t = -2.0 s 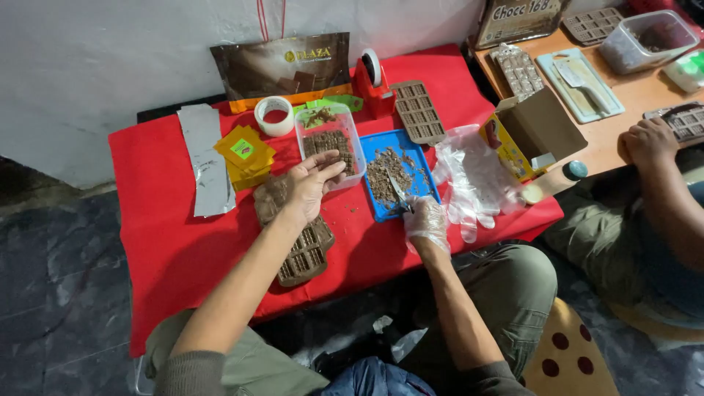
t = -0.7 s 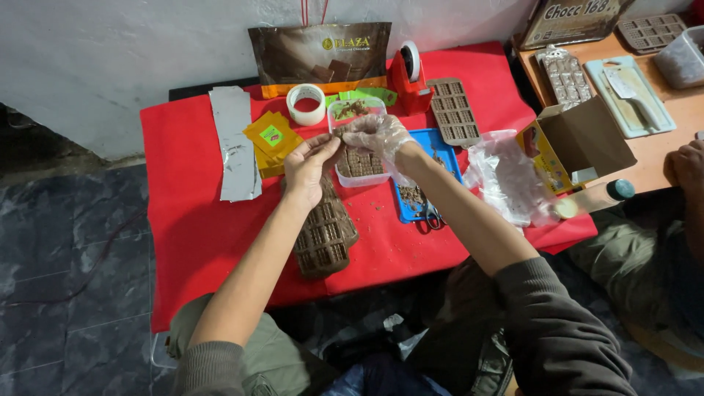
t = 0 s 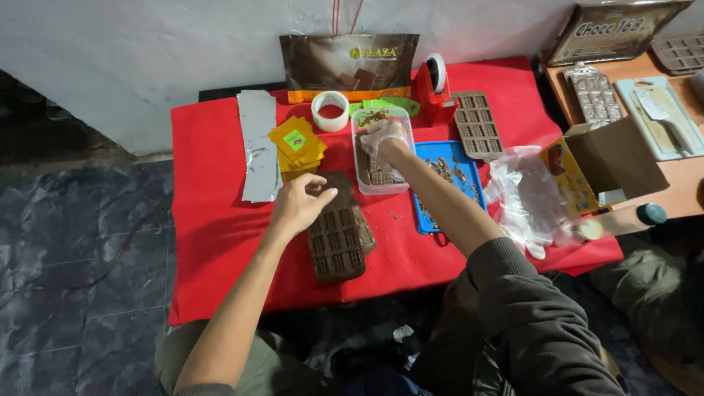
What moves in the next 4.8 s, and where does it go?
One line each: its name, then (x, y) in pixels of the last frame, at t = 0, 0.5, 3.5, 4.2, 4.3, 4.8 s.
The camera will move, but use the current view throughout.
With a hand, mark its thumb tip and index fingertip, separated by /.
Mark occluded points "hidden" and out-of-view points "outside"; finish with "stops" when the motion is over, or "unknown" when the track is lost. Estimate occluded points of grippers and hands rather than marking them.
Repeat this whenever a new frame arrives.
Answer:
left hand: (334, 194)/(324, 183) (324, 209)/(306, 196) unknown
right hand: (358, 140)/(364, 131) (354, 139)/(360, 131) (457, 153)/(462, 152) (348, 177)/(345, 166) (341, 189)/(337, 178) (317, 215)/(307, 196)

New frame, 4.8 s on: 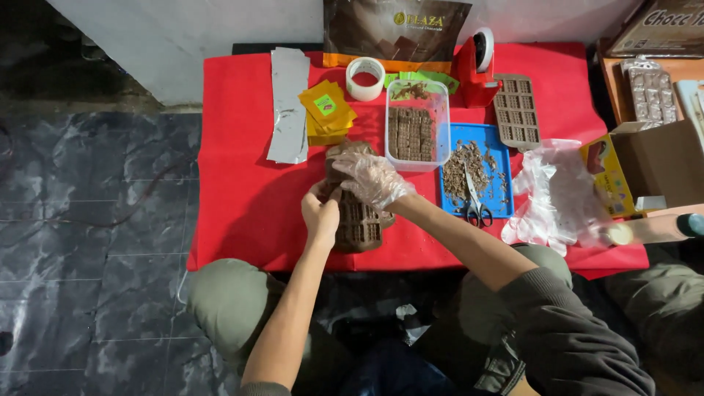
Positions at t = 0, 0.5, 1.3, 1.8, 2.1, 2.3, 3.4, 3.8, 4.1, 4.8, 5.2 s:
filled brown silicone chocolate mold: (353, 207) (354, 204) (354, 203) (355, 202) (355, 202) (355, 202) (354, 200) (355, 200) (348, 191) stops
small chocolate bar: hidden hidden hidden hidden hidden hidden (369, 154) (446, 159) (490, 176) (476, 176) (464, 173)
left hand: (342, 188)/(335, 183) (341, 186)/(338, 178) (341, 186)/(338, 172) (338, 187)/(332, 167) (340, 186)/(332, 165) (341, 186)/(334, 164) (341, 184)/(323, 169) (341, 184)/(325, 169) (420, 174)/(414, 155) (483, 178)/(481, 165) (471, 171)/(464, 161)
right hand: (341, 187)/(334, 166) (339, 184)/(337, 162) (337, 179)/(333, 158) (336, 177)/(330, 156) (336, 175)/(332, 153) (335, 174)/(331, 152) (357, 152)/(353, 132) (437, 159)/(442, 141) (478, 181)/(486, 160) (480, 218)/(486, 206) (483, 216)/(484, 206)

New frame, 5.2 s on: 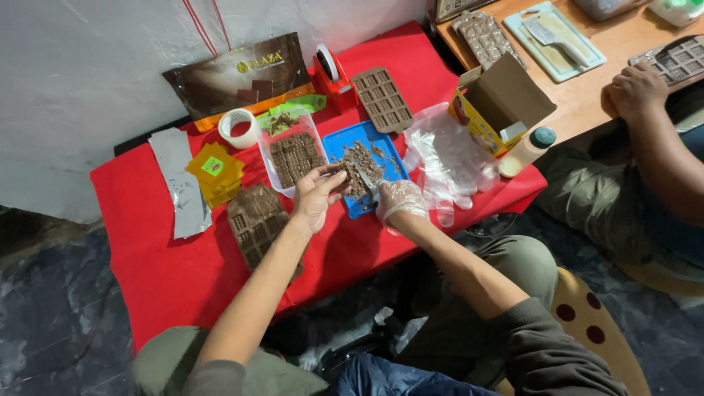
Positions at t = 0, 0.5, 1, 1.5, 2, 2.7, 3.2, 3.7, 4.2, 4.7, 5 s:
black-handled scissors: (372, 187) (376, 195) (360, 207) (358, 207) (356, 207) (357, 204) (364, 202) (356, 205) (355, 205) (355, 205) (362, 203)
right hand: (382, 205)/(383, 195) (375, 213)/(373, 195) (355, 226)/(358, 211) (353, 226)/(356, 211) (348, 228)/(351, 213) (351, 224)/(355, 211) (358, 218)/(360, 208) (352, 223)/(354, 212) (350, 226)/(354, 212) (347, 227)/(351, 212) (353, 221)/(356, 208)

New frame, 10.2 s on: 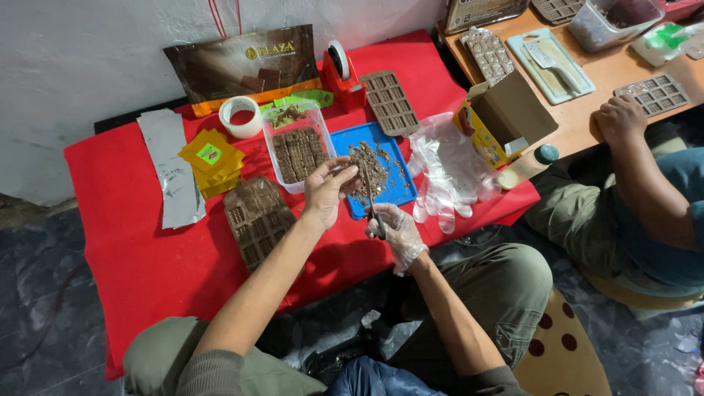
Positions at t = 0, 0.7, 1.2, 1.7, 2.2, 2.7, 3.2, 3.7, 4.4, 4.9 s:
black-handled scissors: (371, 201) (370, 202) (369, 202) (371, 202) (375, 201) (372, 194) (359, 190) (339, 194) (293, 203) (293, 203)
small chocolate bar: (349, 174) (349, 174) (349, 175) (352, 176) (356, 183) (341, 186) (321, 204) (301, 188) hidden hidden
left hand: (358, 167)/(348, 159) (357, 166)/(346, 157) (358, 168)/(347, 159) (362, 172)/(352, 163) (365, 178)/(355, 168) (349, 188)/(342, 173) (324, 206)/(318, 195) (305, 188)/(295, 178) (244, 186)/(235, 176) (249, 221)/(216, 202)
right hand: (369, 222)/(369, 209) (368, 225)/(368, 213) (366, 227)/(368, 212) (366, 225)/(369, 211) (368, 220)/(372, 206) (380, 214)/(379, 202) (376, 212)/(377, 199) (303, 187)/(310, 180) (302, 146)/(301, 138) (281, 140)/(289, 130)

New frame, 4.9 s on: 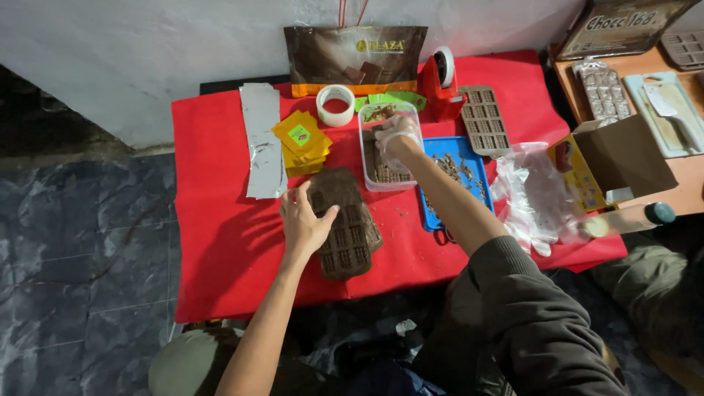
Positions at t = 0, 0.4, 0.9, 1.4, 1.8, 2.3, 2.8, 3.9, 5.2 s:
left hand: (336, 211)/(309, 185) (336, 217)/(304, 190) (324, 202)/(309, 195) (334, 193)/(307, 195) (334, 196)/(327, 192) (332, 200)/(328, 191) (328, 200)/(326, 190) (336, 198)/(330, 195) (326, 207)/(319, 190)
right hand: (374, 136)/(381, 127) (376, 141)/(381, 130) (366, 181)/(358, 174) (345, 212)/(348, 192) (339, 210)/(349, 186) (338, 210)/(348, 185) (341, 211)/(357, 183) (340, 210)/(350, 186) (360, 194)/(367, 177)

